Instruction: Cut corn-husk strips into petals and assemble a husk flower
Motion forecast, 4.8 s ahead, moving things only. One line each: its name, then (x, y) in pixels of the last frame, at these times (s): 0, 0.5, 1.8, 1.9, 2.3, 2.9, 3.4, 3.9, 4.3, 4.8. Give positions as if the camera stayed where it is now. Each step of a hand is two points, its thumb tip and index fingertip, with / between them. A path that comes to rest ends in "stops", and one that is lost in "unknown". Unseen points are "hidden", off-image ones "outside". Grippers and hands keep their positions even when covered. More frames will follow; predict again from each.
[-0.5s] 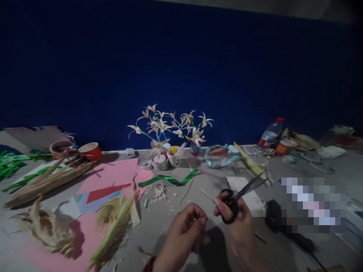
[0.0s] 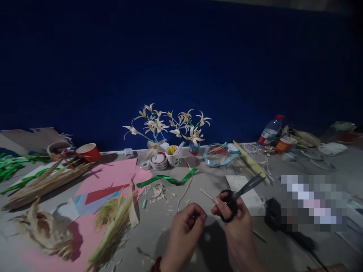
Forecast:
black-handled scissors: (236, 197) (225, 201) (211, 225) (210, 226) (208, 225) (221, 205) (230, 209) (230, 207) (234, 203) (223, 220)
small corn-husk petal: hidden hidden (201, 218) (201, 219) (201, 221) (207, 217) (207, 213) (205, 215) (203, 219) (201, 224)
left hand: (205, 216)/(203, 222) (194, 209)/(193, 213) (204, 208)/(200, 214) (204, 208)/(201, 215) (204, 212)/(204, 213) (211, 212)/(208, 203) (211, 213)/(215, 209) (207, 218)/(212, 211) (202, 223)/(201, 228) (201, 219)/(202, 223)
right hand: (215, 197)/(221, 197) (214, 209)/(221, 210) (204, 231)/(217, 240) (204, 232)/(217, 241) (200, 228)/(214, 246) (206, 214)/(212, 213) (209, 217)/(214, 214) (211, 211)/(216, 209) (216, 205)/(219, 202) unknown

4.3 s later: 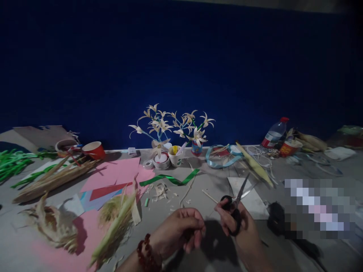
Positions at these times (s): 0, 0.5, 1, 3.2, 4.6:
black-handled scissors: (236, 205) (225, 221) (214, 238) (211, 230) (257, 215)
left hand: (204, 224)/(203, 229) (203, 219)/(204, 224) (202, 223)/(204, 228) (209, 217)/(208, 219) (230, 187)/(228, 181)

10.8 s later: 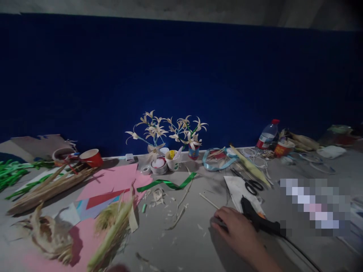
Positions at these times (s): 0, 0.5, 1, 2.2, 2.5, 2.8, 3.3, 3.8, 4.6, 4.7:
small pale husk piece: hidden hidden (205, 188) (197, 240) (197, 232) hidden hidden hidden hidden hidden
pale green corn husk: (114, 233) (114, 233) (114, 233) (114, 233) (114, 233) (114, 233) (114, 233) (114, 233) (126, 216) (126, 214)
right hand: (217, 222)/(216, 223) (211, 195)/(211, 189) (202, 190)/(204, 190) (197, 225)/(201, 233) (198, 232)/(202, 240) unknown

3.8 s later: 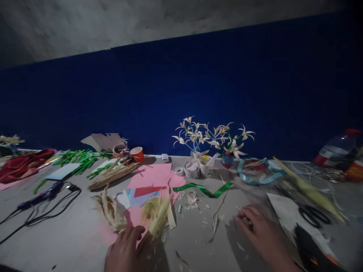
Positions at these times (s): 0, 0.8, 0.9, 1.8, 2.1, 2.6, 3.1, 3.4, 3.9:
pale green corn husk: (157, 221) (165, 212) (165, 210) (165, 222) (165, 223) (163, 209) (161, 207) (161, 207) (162, 213)
narrow corn-husk strip: hidden hidden hidden hidden hidden (179, 216) (183, 225) (207, 225) (224, 236)
left hand: (146, 235)/(145, 235) (166, 229)/(161, 225) (166, 230)/(160, 226) (167, 207)/(164, 214) (163, 206)/(163, 211) (151, 206)/(152, 199) (173, 223)/(176, 209) (171, 225)/(174, 209) (209, 235)/(212, 220)
right hand: (236, 216)/(238, 223) (175, 204)/(175, 201) (170, 198)/(170, 195) (165, 208)/(166, 202) (169, 204)/(169, 197) (177, 209)/(177, 208) (186, 220)/(187, 225) (208, 223)/(208, 229) (229, 226)/(228, 233)

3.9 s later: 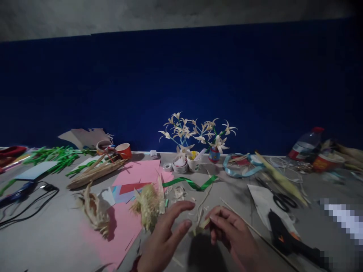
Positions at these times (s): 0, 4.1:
narrow corn-husk strip: (205, 223) (201, 232)
left hand: (192, 223)/(196, 210) (203, 232)/(202, 247)

